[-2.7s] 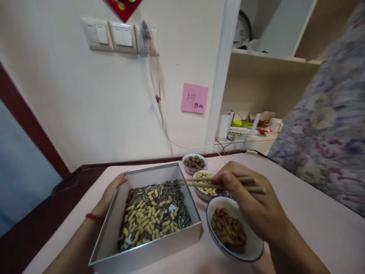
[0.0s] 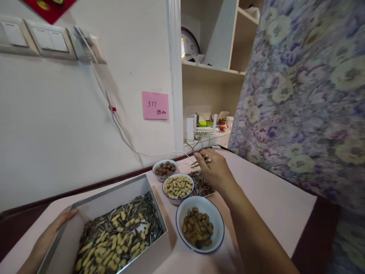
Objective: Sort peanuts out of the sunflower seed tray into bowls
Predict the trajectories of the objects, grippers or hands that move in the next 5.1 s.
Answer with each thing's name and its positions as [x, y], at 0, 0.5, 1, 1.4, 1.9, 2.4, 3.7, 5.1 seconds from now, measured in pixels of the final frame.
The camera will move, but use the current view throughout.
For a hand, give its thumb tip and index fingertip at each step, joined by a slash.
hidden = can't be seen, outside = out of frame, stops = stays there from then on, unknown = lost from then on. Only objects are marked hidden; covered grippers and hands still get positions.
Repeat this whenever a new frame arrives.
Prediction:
pair of wooden chopsticks: [200, 161] [161, 201] [134, 236] [138, 230] [142, 226] [209, 164] [132, 238] [179, 184]
left hand: [88, 204]/[92, 189] [84, 212]/[85, 207] [81, 213]/[85, 209] [82, 213]/[85, 208] [82, 213]/[85, 208] [85, 211]/[86, 206] stops
right hand: [196, 153]/[198, 162] [161, 190]/[166, 209] [131, 227]/[140, 243] [136, 221]/[147, 236] [138, 216]/[150, 233] [208, 155]/[206, 165] [130, 232]/[140, 248] [179, 176]/[176, 186]

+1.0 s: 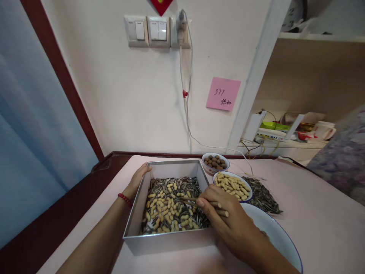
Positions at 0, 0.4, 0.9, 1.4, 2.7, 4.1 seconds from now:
pair of wooden chopsticks: [200, 205] [203, 202] [213, 202] [333, 176] [198, 206] [271, 182]
right hand: [200, 197]/[203, 214] [203, 194]/[209, 212] [211, 192]/[219, 212] [341, 163]/[319, 175] [199, 200]/[203, 217] [276, 174]/[262, 183]

